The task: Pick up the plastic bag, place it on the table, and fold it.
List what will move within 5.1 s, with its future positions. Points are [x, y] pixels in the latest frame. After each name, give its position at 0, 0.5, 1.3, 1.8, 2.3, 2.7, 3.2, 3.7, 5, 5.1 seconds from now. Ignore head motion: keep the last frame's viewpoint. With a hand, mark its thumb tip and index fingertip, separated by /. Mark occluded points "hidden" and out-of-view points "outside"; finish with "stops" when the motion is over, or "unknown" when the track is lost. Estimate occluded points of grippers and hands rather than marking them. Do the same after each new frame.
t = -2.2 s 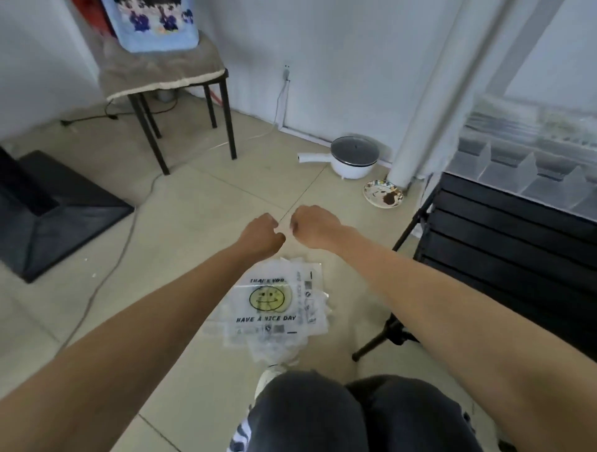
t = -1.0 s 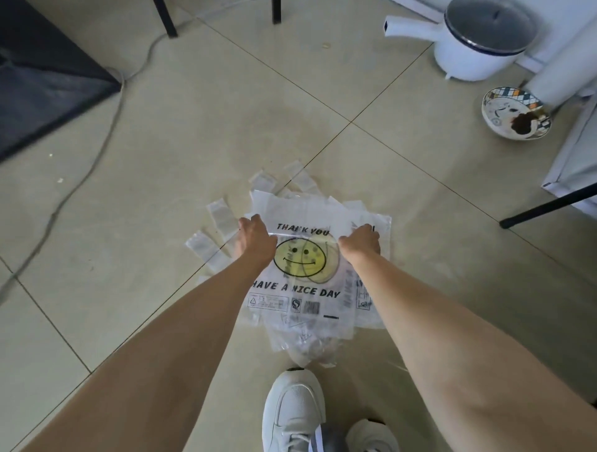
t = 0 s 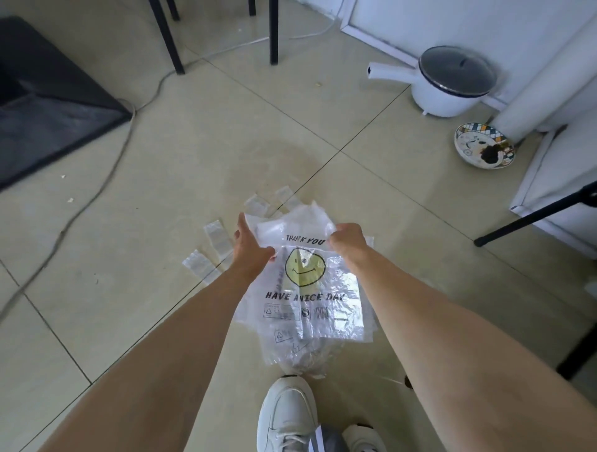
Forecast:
translucent smiley-face plastic bag: [304, 272] [347, 250] hidden hidden hidden hidden hidden hidden hidden hidden
left hand: [271, 252]/[244, 213] [270, 239]/[274, 220] unknown
right hand: [332, 240]/[333, 233] [383, 213]/[385, 213] unknown

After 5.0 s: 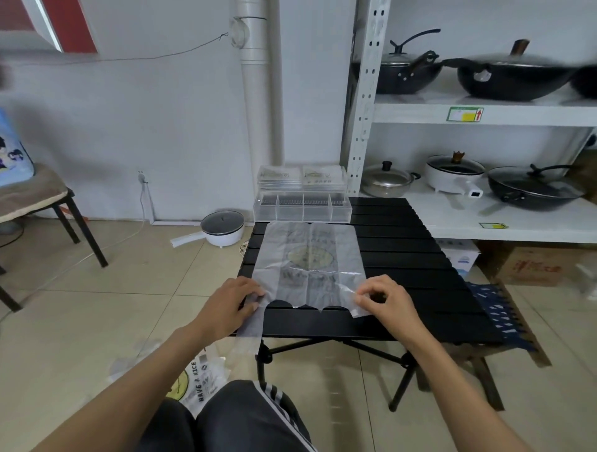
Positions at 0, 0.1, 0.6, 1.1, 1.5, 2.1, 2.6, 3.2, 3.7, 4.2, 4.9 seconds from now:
translucent smiley-face plastic bag: [310, 263] [309, 264] [311, 264] [311, 268] [304, 279] [302, 282] [305, 284] [306, 277] [305, 273] [307, 271] [304, 268]
left hand: [257, 302]/[264, 293] [257, 304]/[264, 293] [228, 336]/[252, 285] [252, 335]/[267, 297] [260, 324]/[275, 293] [253, 311]/[266, 299] [248, 317]/[270, 299] [243, 309]/[253, 302] [255, 296]/[250, 301] [274, 279]/[271, 264] [306, 302]/[308, 298]
right hand: [353, 297]/[354, 300] [362, 291]/[357, 302] [395, 330]/[372, 295] [370, 341]/[358, 304] [369, 330]/[364, 313] [364, 298]/[343, 299] [364, 290]/[351, 295] [360, 291]/[360, 293] [358, 294]/[364, 295] [353, 271]/[342, 258] [324, 303]/[314, 300]

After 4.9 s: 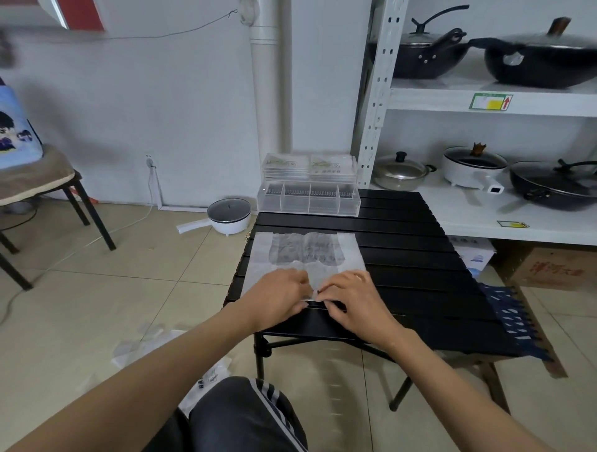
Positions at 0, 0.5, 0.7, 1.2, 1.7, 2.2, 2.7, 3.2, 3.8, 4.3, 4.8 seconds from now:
translucent smiley-face plastic bag: [306, 264] [308, 262] [308, 262] [317, 261] [322, 295] [318, 273] [311, 267] [313, 268] [313, 267] [312, 264] [310, 279]
left hand: [307, 300]/[308, 296] [302, 294]/[310, 290] [282, 305]/[295, 300] [274, 317]/[283, 312] [268, 305]/[281, 301] [278, 277]/[282, 279] [278, 278]/[270, 248] [276, 272]/[275, 271] [306, 288]/[318, 278] [319, 283]/[321, 278] [288, 298]/[297, 281]
right hand: [325, 302]/[315, 299] [331, 304]/[323, 301] [338, 298]/[334, 295] [327, 311]/[316, 301] [367, 298]/[348, 284] [349, 278]/[357, 296] [349, 276]/[363, 268] [337, 284]/[332, 284] [355, 281]/[351, 267] [341, 275]/[343, 261] [340, 304]/[334, 293]

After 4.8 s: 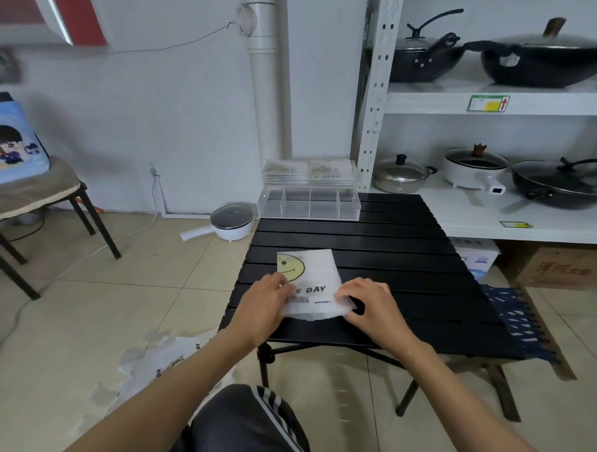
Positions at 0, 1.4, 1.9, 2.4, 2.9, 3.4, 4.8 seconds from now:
translucent smiley-face plastic bag: [311, 284] [314, 271] [314, 267] [318, 259] [313, 216] [324, 158] [328, 170]
left hand: [289, 304]/[297, 287] [289, 277]/[294, 265] [289, 271]/[295, 262] [290, 278]/[308, 261] [289, 237]/[296, 219] [303, 169]/[309, 158] [319, 165]/[317, 174]
right hand: [341, 309]/[335, 298] [348, 280]/[344, 275] [341, 276]/[344, 248] [343, 267]/[353, 245] [339, 220]/[327, 204] [348, 161]/[342, 150] [340, 168]/[338, 170]

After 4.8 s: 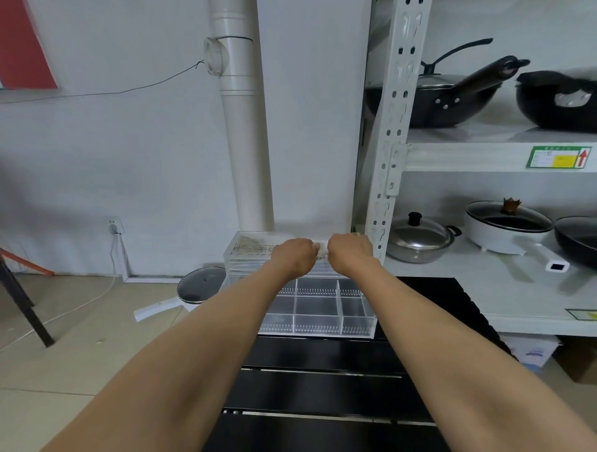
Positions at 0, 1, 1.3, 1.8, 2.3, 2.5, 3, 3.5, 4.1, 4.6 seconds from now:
left hand: [310, 243]/[306, 256] [243, 299]/[247, 275] [178, 365]/[199, 337] outside outside outside outside outside outside outside
right hand: [341, 248]/[338, 252] [254, 295]/[254, 282] [200, 351]/[199, 348] outside outside outside outside outside outside outside

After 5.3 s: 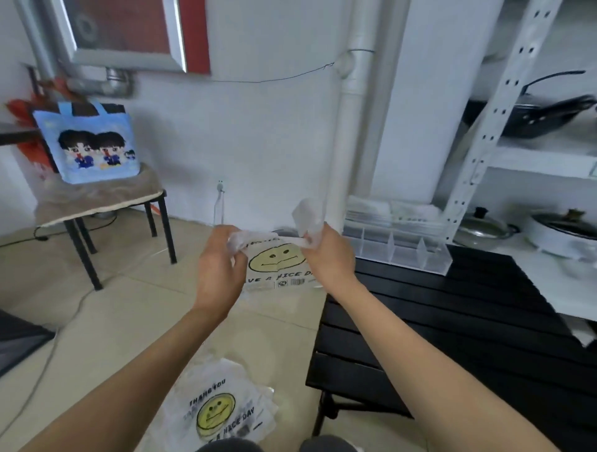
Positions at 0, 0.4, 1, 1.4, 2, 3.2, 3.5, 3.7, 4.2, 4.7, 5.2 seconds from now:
translucent smiley-face plastic bag: [277, 259] [384, 273] [393, 310] [396, 312] [402, 315] [403, 319] [399, 325] [395, 321] [384, 319] [394, 332] [395, 331]
left hand: [237, 248]/[238, 238] [338, 275]/[354, 265] [366, 341]/[364, 313] [382, 359]/[369, 306] [356, 346]/[353, 331] [344, 391]/[358, 335] [332, 373]/[358, 359] [335, 360]/[354, 353] [336, 324]/[337, 339] [348, 352]/[363, 346] [342, 360]/[356, 348]
right hand: [311, 240]/[310, 243] [413, 268]/[412, 266] [450, 345]/[438, 328] [469, 347]/[438, 334] [456, 385]/[451, 369] [471, 430]/[480, 368] [476, 430]/[465, 383] [486, 420]/[464, 374] [449, 376]/[455, 329] [453, 370]/[450, 362] [469, 378]/[462, 377]

